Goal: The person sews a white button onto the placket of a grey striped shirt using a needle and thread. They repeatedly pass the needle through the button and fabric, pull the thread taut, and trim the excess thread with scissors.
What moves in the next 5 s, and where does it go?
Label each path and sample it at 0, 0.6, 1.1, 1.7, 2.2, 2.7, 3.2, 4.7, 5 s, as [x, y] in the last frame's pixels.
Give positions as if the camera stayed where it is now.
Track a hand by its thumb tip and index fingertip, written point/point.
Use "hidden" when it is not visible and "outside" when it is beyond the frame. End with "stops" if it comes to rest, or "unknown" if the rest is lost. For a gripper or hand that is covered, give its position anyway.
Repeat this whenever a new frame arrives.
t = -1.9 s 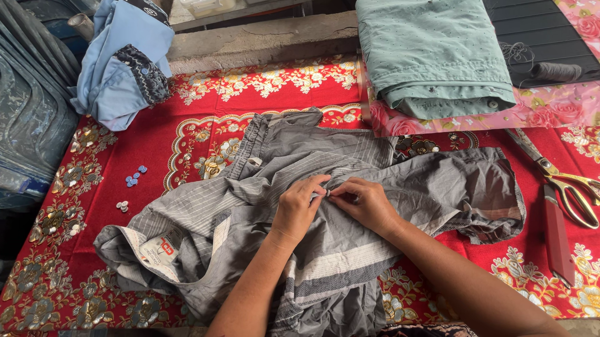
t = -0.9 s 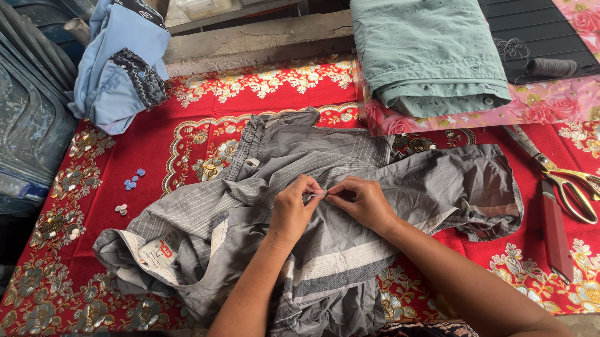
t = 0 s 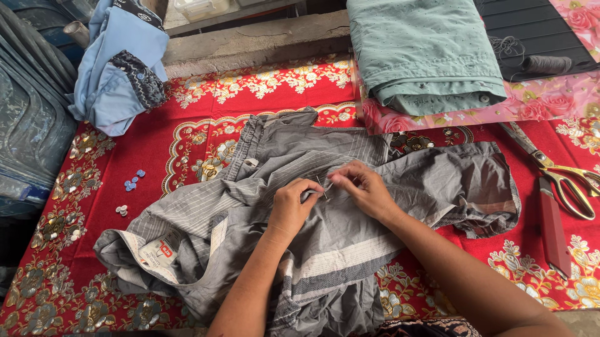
white button: [324, 192] [331, 194] [331, 193] [336, 199] [327, 186] stops
sewing needle with thread: [325, 194] [331, 187] [330, 186] [341, 168] [364, 150] [392, 135] [340, 166] [392, 136] [393, 134]
left hand: [321, 193]/[320, 188] [328, 198]/[326, 190] [327, 192]/[326, 184] [330, 206]/[325, 198] [321, 186]/[320, 186] stops
right hand: [336, 180]/[332, 178] [335, 178]/[333, 180] [336, 178]/[335, 177] [349, 163]/[347, 163] [390, 139]/[388, 141] [423, 131]/[419, 133] [347, 178]/[342, 161] [393, 135]/[392, 140] [394, 136]/[394, 140]

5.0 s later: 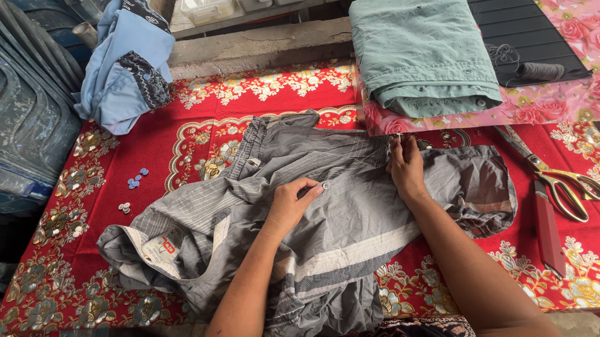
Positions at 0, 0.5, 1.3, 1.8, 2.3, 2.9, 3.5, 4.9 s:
sewing needle with thread: [393, 139] [396, 140] [345, 166] [337, 167] [341, 161] [339, 162] [338, 162] [330, 171]
right hand: [394, 140]/[393, 144] [393, 143]/[392, 148] [351, 168]/[343, 166] [348, 170]/[339, 167] [352, 165]/[345, 158] [348, 166]/[342, 161] [347, 166]/[341, 161] [343, 176]/[335, 170]

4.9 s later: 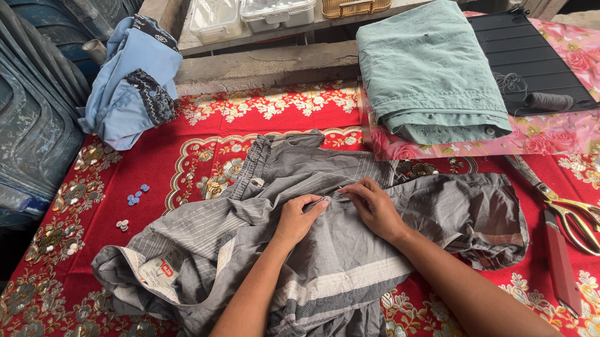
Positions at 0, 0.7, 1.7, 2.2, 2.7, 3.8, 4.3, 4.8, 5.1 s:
sewing needle with thread: [337, 192] [335, 197] [333, 206] stops
right hand: [350, 198]/[343, 191] [346, 204]/[340, 197] [342, 215]/[339, 206] [342, 215]/[338, 207] [342, 217]/[338, 208] [335, 215]/[338, 203] [335, 212]/[339, 202] [333, 222]/[335, 204] [334, 217]/[335, 200]

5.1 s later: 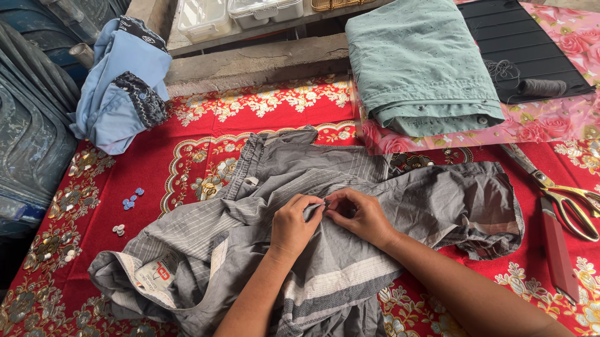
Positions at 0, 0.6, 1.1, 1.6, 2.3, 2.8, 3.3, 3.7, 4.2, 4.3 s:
white button: [325, 204] [327, 206] hidden hidden hidden hidden hidden [337, 209] hidden hidden
sewing needle with thread: [327, 204] [328, 205] [333, 211] [334, 208] [334, 206] [336, 204] [339, 201] [341, 198] [346, 188] [356, 179]
left hand: [322, 208]/[318, 202] [325, 208]/[321, 203] [329, 215]/[330, 209] [331, 216]/[329, 210] [332, 218]/[332, 213] [331, 217]/[332, 212] [332, 217]/[332, 213] [335, 212]/[332, 207] [337, 219]/[338, 214] [336, 218]/[336, 212]
right hand: [329, 215]/[329, 198] [329, 215]/[330, 199] [338, 205]/[334, 194] [338, 209]/[339, 205] [338, 205]/[337, 202] [341, 200]/[341, 198] [344, 196]/[343, 194] [347, 190]/[347, 189] [353, 183]/[351, 184] [364, 174]/[363, 175]

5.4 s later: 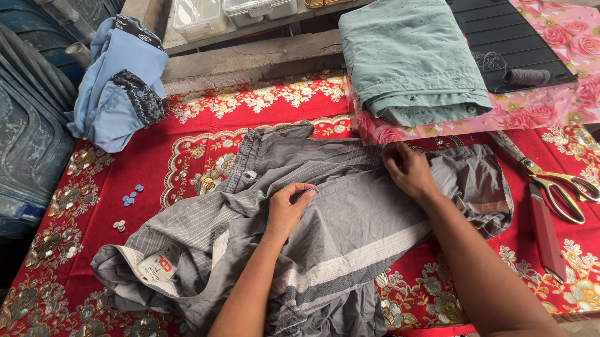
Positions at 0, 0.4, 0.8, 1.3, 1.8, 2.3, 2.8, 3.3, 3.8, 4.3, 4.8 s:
white button: [316, 190] [316, 189] [319, 191] [319, 190] [316, 192] [314, 189] [314, 189] [311, 194] [312, 197] [318, 202] [317, 200]
sewing needle with thread: [384, 153] [389, 168] [340, 192] [336, 186] [337, 185] [337, 187] [350, 183] [391, 149] [390, 149] [330, 196] [342, 187]
left hand: [314, 193]/[312, 189] [313, 194]/[312, 189] [326, 203]/[315, 191] [317, 191]/[314, 176] [320, 195]/[306, 179] [302, 177]/[304, 174] [310, 201]/[295, 179] [312, 202]/[303, 197] [308, 203]/[305, 198] [309, 206]/[308, 207] [310, 204]/[307, 202]
right hand: [389, 159]/[389, 153] [394, 172]/[393, 169] [348, 198]/[345, 187] [342, 194]/[337, 182] [344, 191]/[341, 183] [344, 194]/[340, 185] [356, 188]/[356, 180] [393, 154]/[401, 149] [393, 153]/[400, 146] [340, 200]/[336, 192] [345, 191]/[347, 187]

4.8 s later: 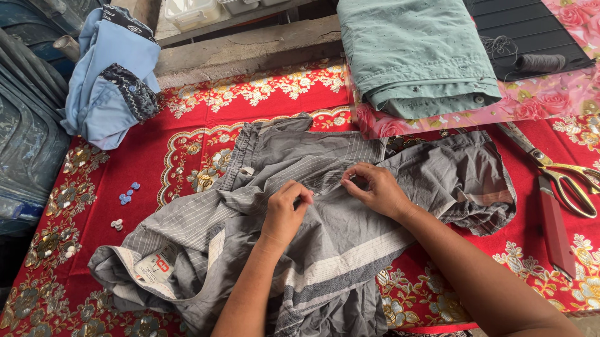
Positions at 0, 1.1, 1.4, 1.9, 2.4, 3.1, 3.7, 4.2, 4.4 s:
sewing needle with thread: [341, 181] [345, 174] [331, 177] [324, 199] [324, 197] [326, 194] [326, 192] [329, 193] [331, 195]
left hand: [309, 199]/[305, 197] [312, 192]/[310, 192] [311, 192]/[310, 190] [316, 195]/[313, 193] [317, 196]/[314, 193] [317, 197]/[316, 192] [317, 190]/[313, 186] [323, 196]/[323, 190] [325, 202]/[327, 200]
right hand: [345, 184]/[346, 180] [350, 176]/[350, 173] [348, 187]/[334, 175] [329, 206]/[332, 200] [331, 204]/[332, 198] [329, 203]/[336, 191] [331, 203]/[335, 190] [334, 196]/[337, 184] [340, 192]/[336, 184]

